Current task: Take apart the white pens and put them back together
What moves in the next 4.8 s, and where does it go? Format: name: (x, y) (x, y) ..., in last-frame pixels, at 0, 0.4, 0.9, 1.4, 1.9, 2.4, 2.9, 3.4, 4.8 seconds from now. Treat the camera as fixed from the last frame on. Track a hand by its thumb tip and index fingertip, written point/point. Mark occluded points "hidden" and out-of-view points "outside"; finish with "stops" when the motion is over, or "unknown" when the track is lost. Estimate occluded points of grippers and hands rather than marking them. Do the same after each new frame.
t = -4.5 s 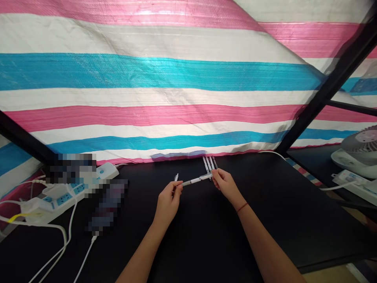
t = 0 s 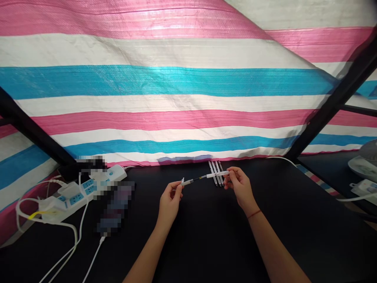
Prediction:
white pen with grey grip: (208, 176) (201, 182) (201, 182) (207, 177) (202, 183) (199, 182) (199, 183) (198, 183) (201, 185)
left hand: (182, 186)/(182, 183) (185, 188)/(185, 185) (183, 186)/(185, 185) (181, 185)/(183, 183) (185, 188)/(187, 186) (183, 186)/(184, 184) (183, 186)/(184, 184) (181, 186)/(182, 184) (187, 189)/(188, 189)
right hand: (229, 170)/(228, 171) (222, 174)/(220, 174) (221, 175)/(219, 175) (229, 171)/(228, 171) (220, 175)/(219, 175) (218, 176)/(217, 177) (218, 177)/(217, 183) (217, 179)/(216, 182) (216, 179)/(214, 180)

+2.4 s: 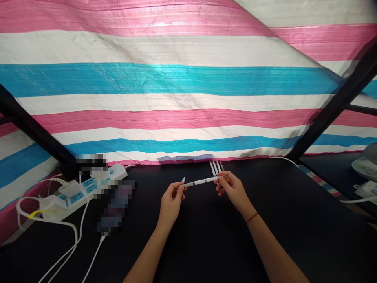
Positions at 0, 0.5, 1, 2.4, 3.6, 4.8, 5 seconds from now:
white pen with grey grip: (200, 182) (200, 183) (199, 183) (202, 183) (208, 198) stops
left hand: (184, 186)/(185, 184) (184, 186)/(185, 183) (182, 185)/(183, 183) (188, 189)/(189, 189) (210, 207)/(212, 207) stops
right hand: (220, 176)/(218, 177) (220, 177)/(219, 183) (218, 179)/(217, 182) (217, 180)/(215, 180) (208, 187)/(207, 178) stops

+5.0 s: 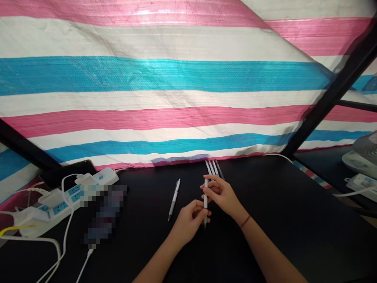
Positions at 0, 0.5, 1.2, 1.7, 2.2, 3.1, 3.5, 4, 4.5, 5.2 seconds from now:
white pen with grey grip: (206, 202) (205, 203) (188, 186) (224, 171) stops
white pen with grey grip: (174, 200) (174, 200) (174, 200) (175, 194) (194, 190) (195, 193) (194, 193) (199, 186) stops
left hand: (208, 210)/(209, 210) (207, 210)/(209, 208) (193, 196)/(191, 192) (178, 199)/(173, 193) (186, 197)/(192, 191) (188, 198)/(191, 201) (187, 197)/(191, 197) (183, 192)/(185, 189) (180, 191)/(182, 189) (184, 192)/(184, 188)
right hand: (205, 190)/(204, 179) (205, 188)/(206, 173) (197, 200)/(196, 202) (228, 180)/(228, 184) (210, 184)/(209, 174) (210, 184)/(210, 190) (209, 182)/(211, 191) (215, 179)/(212, 176) (217, 176)/(222, 188) (217, 176)/(220, 185)

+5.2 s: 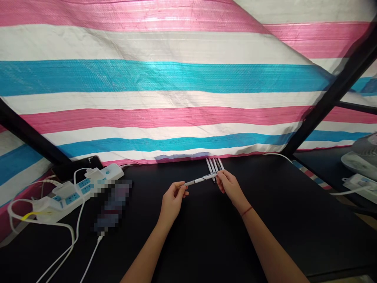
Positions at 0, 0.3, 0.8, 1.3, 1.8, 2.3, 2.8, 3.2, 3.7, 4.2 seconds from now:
white pen with grey grip: (200, 180) (200, 180) (200, 180) (200, 179) (200, 180) (205, 178) (190, 179) (187, 177) (185, 176) (203, 174)
left hand: (185, 186)/(185, 183) (185, 186)/(185, 183) (185, 186)/(185, 183) (184, 185)/(184, 183) (185, 185)/(185, 183) (183, 184)/(183, 182) (181, 183)/(181, 182) (178, 182)/(178, 180) stops
right hand: (217, 173)/(220, 181) (217, 173)/(218, 175) (217, 172)/(218, 179) (218, 171)/(218, 178) (217, 172)/(219, 181) (226, 171)/(227, 173) (229, 167)/(229, 170) (226, 168)/(225, 168) stops

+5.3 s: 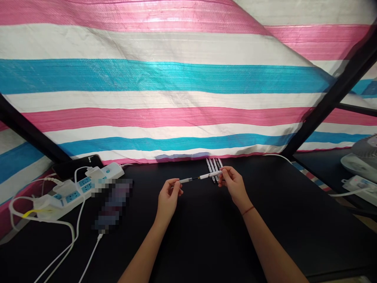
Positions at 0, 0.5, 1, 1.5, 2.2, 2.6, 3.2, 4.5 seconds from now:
white pen with grey grip: (201, 177) (199, 179) (198, 179) (197, 179) (198, 179) (197, 180) (189, 188) (194, 202)
left hand: (180, 182)/(180, 181) (182, 184)/(182, 182) (182, 183)/(182, 182) (181, 183)/(181, 182) (181, 184)/(181, 182) (180, 183)/(181, 183) (184, 184)/(186, 180) (193, 189)/(195, 184)
right hand: (222, 169)/(220, 171) (216, 172)/(216, 181) (216, 174)/(215, 175) (215, 175)/(214, 179) (215, 174)/(214, 174) (211, 181)/(208, 177) (199, 191)/(196, 192) (198, 189)/(198, 177)

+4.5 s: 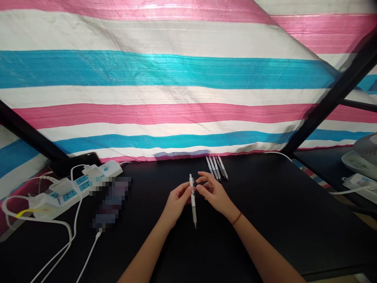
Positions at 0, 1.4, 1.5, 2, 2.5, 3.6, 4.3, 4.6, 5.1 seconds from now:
white pen with grey grip: (193, 200) (202, 200) (203, 199) (204, 194) stops
left hand: (193, 188)/(194, 182) (205, 199)/(209, 197) (205, 199)/(209, 197) (207, 202)/(209, 201) stops
right hand: (198, 188)/(197, 176) (203, 185)/(204, 176) (204, 184)/(206, 174) (206, 182)/(206, 173) (206, 181)/(206, 173) (207, 181)/(206, 172) (208, 181)/(207, 171) (208, 180)/(207, 168) (207, 181)/(206, 172)

